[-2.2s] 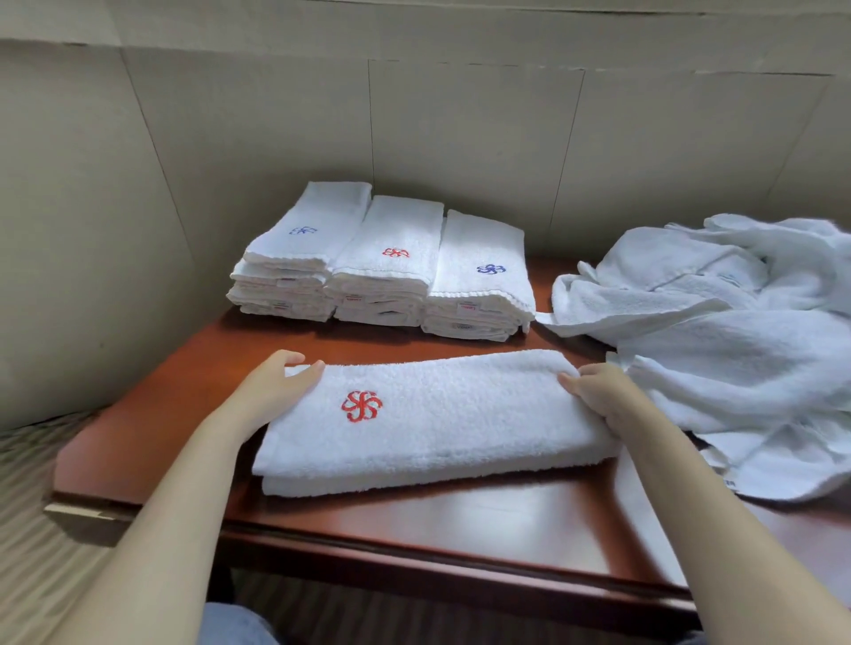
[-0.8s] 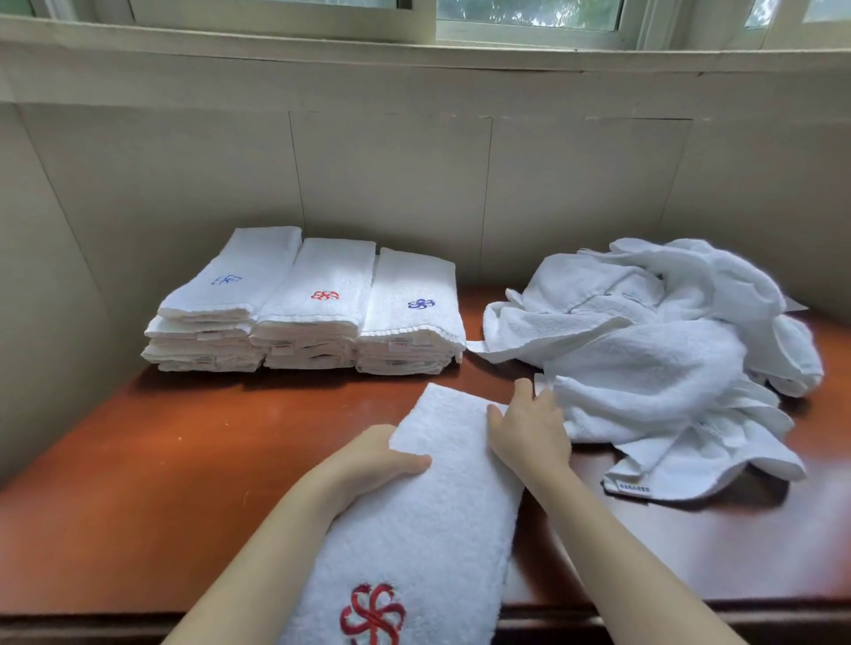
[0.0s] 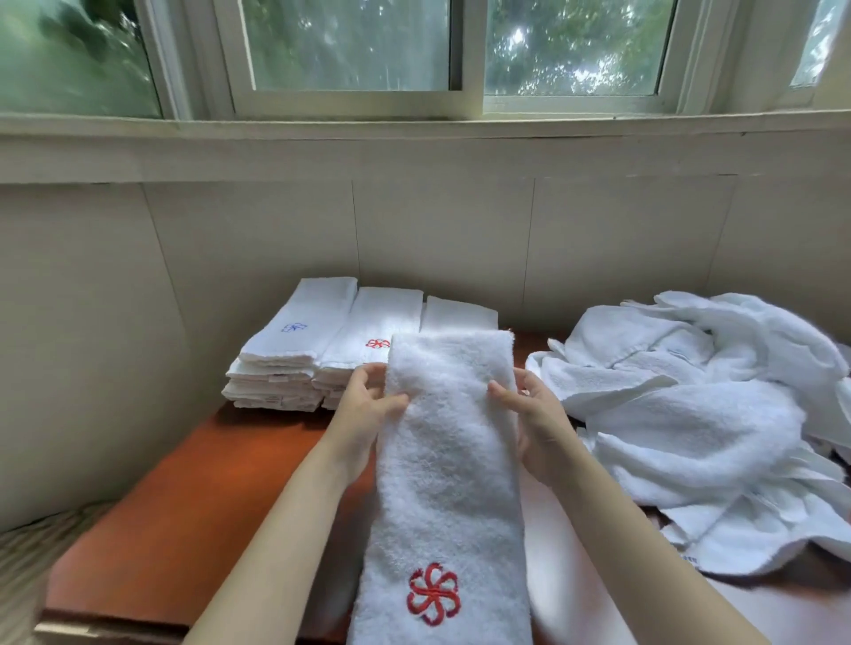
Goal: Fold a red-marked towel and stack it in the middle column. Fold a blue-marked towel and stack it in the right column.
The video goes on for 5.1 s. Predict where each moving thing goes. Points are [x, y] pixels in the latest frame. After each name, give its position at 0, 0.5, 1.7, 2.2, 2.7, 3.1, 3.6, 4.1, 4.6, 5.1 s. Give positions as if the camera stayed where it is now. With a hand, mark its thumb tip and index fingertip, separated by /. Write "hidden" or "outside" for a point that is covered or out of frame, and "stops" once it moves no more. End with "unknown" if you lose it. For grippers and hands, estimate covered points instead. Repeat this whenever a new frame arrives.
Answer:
white towel with red flower emblem: [447, 485] [452, 343] [452, 344] [451, 334] stops
white towel with dark blue flower emblem: [691, 439] [691, 439] [691, 439] [691, 439] [691, 439] [691, 439] [680, 465] [771, 462] [698, 404] [481, 346]
left hand: [409, 400]/[397, 368] [411, 286]/[407, 231] [428, 315]/[425, 299] [453, 344]/[428, 330] [459, 388]/[435, 349] [588, 400]/[584, 374] [641, 440]/[654, 427] [750, 424]/[819, 438] [661, 221]/[714, 219] [355, 76]/[388, 28]
right hand: [478, 391]/[488, 372] [502, 263]/[510, 245] [467, 315]/[473, 300] [469, 345]/[474, 336] [556, 390]/[555, 405] [742, 425]/[719, 399] [737, 435]/[702, 407] outside/[844, 438] [729, 337]/[770, 332] [658, 389]/[660, 356]

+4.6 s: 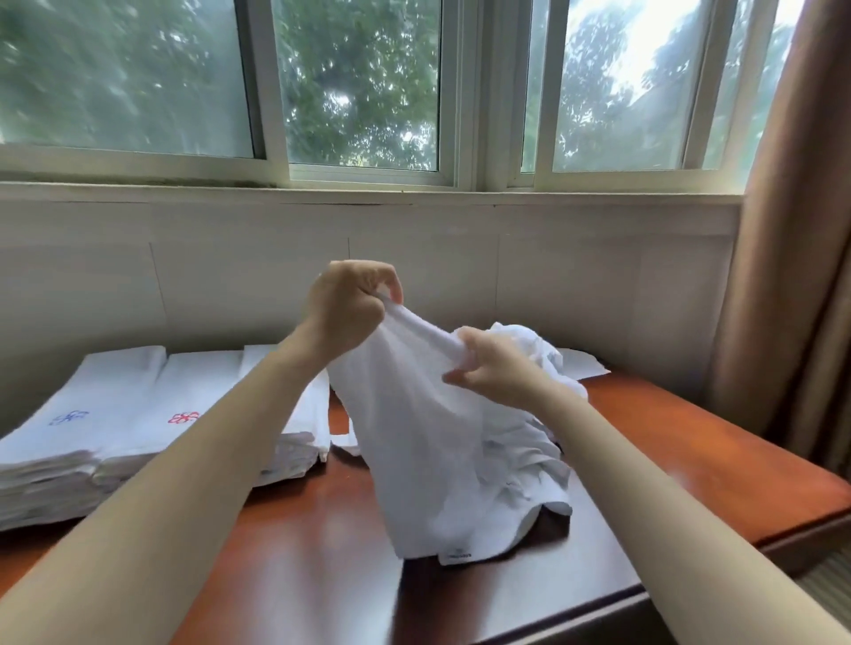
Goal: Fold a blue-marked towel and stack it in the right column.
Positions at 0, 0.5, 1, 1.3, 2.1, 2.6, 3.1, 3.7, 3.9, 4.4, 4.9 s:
white towel with dark blue flower emblem: [419, 432] [252, 416] [210, 534] [267, 569] outside outside [216, 623] [112, 507] [123, 489] [158, 527] [184, 461]
left hand: [361, 305]/[402, 299] [50, 204]/[78, 169] outside outside [208, 544]/[224, 549] [119, 582]/[174, 547] outside/[63, 519] outside outside outside outside
right hand: [444, 375]/[463, 369] [422, 418]/[426, 390] [367, 526]/[379, 532] unknown

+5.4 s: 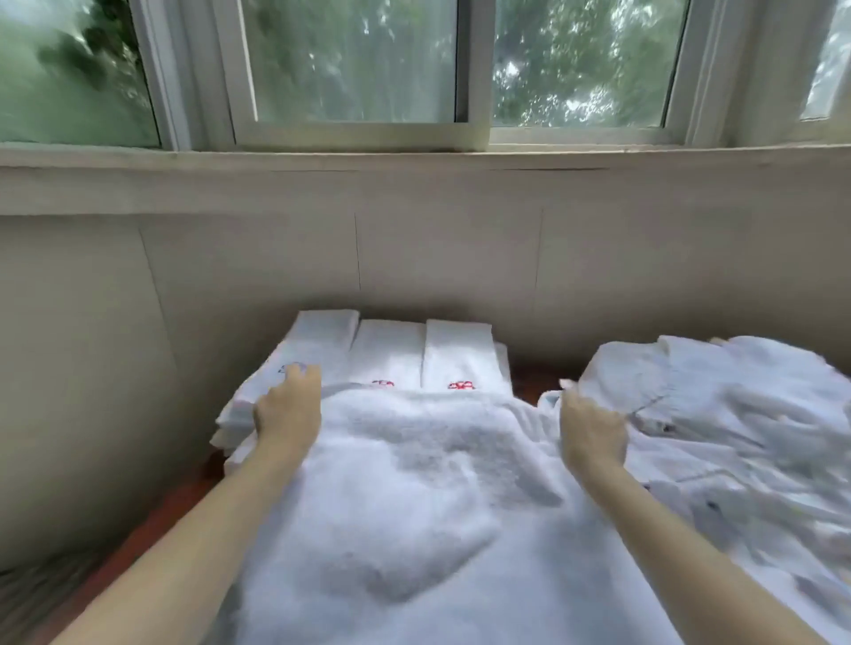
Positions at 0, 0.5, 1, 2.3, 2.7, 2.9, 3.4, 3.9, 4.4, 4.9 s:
white towel with dark blue flower emblem: [432, 519] [419, 563] [415, 573] outside outside outside [436, 636] outside outside outside
left hand: [296, 392]/[306, 382] [238, 524]/[231, 516] [78, 583]/[72, 587] [306, 574]/[286, 539] [257, 610]/[255, 591] [280, 559]/[276, 548] [222, 516]/[219, 512] [108, 530]/[121, 521] [174, 598]/[209, 562] [468, 608]/[461, 575]
right hand: [582, 421]/[571, 402] [539, 552]/[531, 550] [490, 624]/outside outside [608, 590]/[602, 576] [585, 545]/[585, 517] [648, 550]/[643, 531] [683, 524]/[676, 511] [727, 602]/[703, 583] [770, 619]/[763, 575]

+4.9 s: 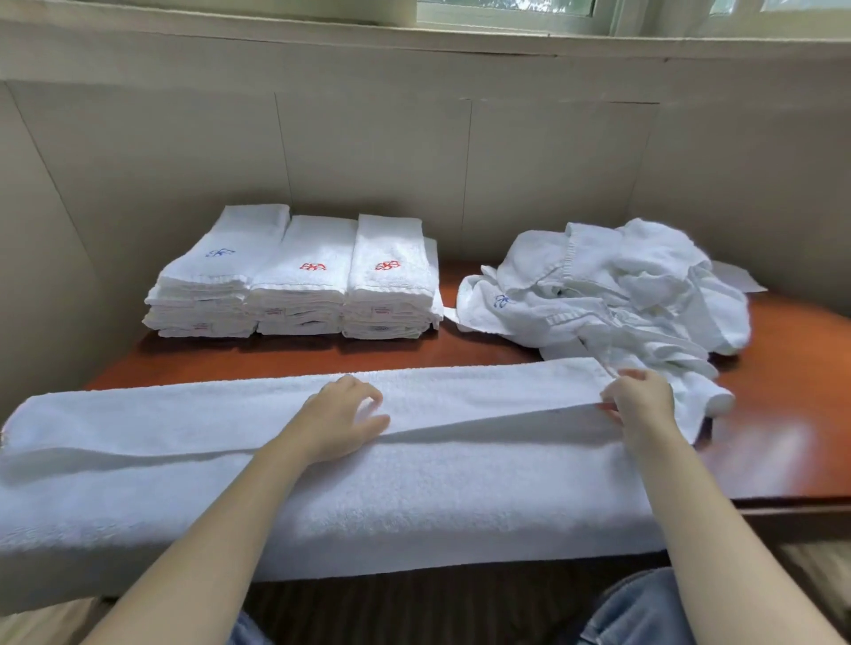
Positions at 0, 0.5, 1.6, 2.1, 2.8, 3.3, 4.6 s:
white towel with dark blue flower emblem: [339, 465] [344, 463] [363, 467] [348, 472] [348, 475] [345, 446] [347, 450]
left hand: [387, 413]/[383, 397] [492, 425]/[489, 426] [114, 436]/[136, 406] outside [186, 405]/[201, 402] [243, 379]/[233, 360] [247, 390]/[241, 415]
right hand: [607, 399]/[609, 376] [624, 410]/[616, 393] [290, 447]/[298, 424] [294, 450]/[292, 451] [480, 382]/[475, 375] [481, 363]/[481, 372] [422, 395]/[444, 413]

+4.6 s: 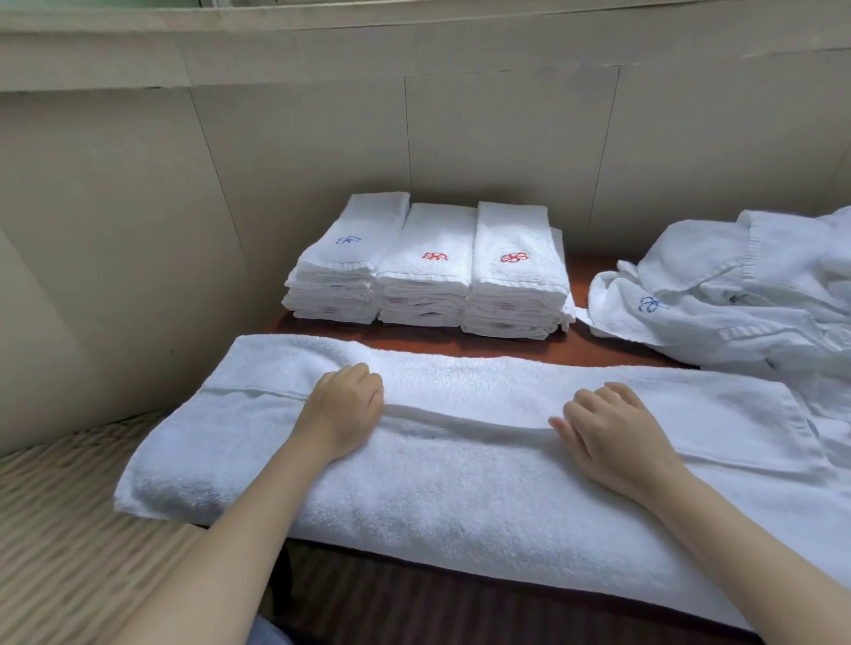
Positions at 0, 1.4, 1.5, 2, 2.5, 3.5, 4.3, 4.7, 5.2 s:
white towel with dark blue flower emblem: [472, 459] [455, 445] [449, 448] [444, 450] [467, 451] [483, 401] [458, 402] [443, 398] [431, 394]
left hand: [375, 381]/[367, 404] [216, 392]/[209, 373] [275, 370]/[270, 357] [544, 390]/[523, 360] [582, 435]/[579, 403] [268, 361]/[288, 343] [215, 384]/[237, 387] [166, 448]/[216, 400] [211, 349]/[216, 379]
right hand: [562, 411]/[584, 433] [487, 423]/[478, 391] [495, 419]/[484, 389] [692, 402]/[697, 388] [689, 394]/[688, 398] [569, 356]/[575, 363] [400, 387]/[404, 389] [409, 375]/[397, 362] [432, 358]/[423, 350]

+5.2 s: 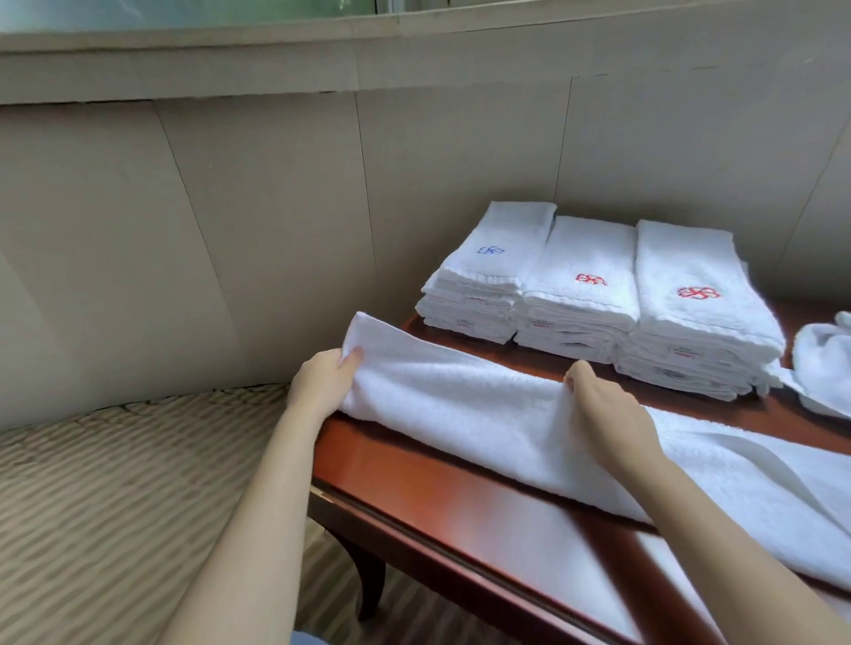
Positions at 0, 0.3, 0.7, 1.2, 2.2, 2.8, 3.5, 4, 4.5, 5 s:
white towel with dark blue flower emblem: [585, 446] [592, 445] [627, 459] [603, 451] [641, 460] [654, 461] [661, 466] [674, 471] [765, 491] [744, 477]
left hand: [354, 349]/[354, 379] [363, 357]/[348, 376] [378, 357]/[384, 341] [588, 391]/[591, 400] [592, 383]/[589, 393] [593, 418]/[596, 403] [352, 373]/[343, 390] [331, 380]/[325, 400] [716, 460]/[722, 461] [588, 386]/[550, 385]
right hand: [589, 402]/[580, 390] [565, 387]/[569, 387] [606, 409]/[632, 405] outside outside [710, 457]/[712, 455] [597, 444]/[583, 412] [601, 441]/[589, 418] [761, 393]/[705, 416] outside/[821, 422]

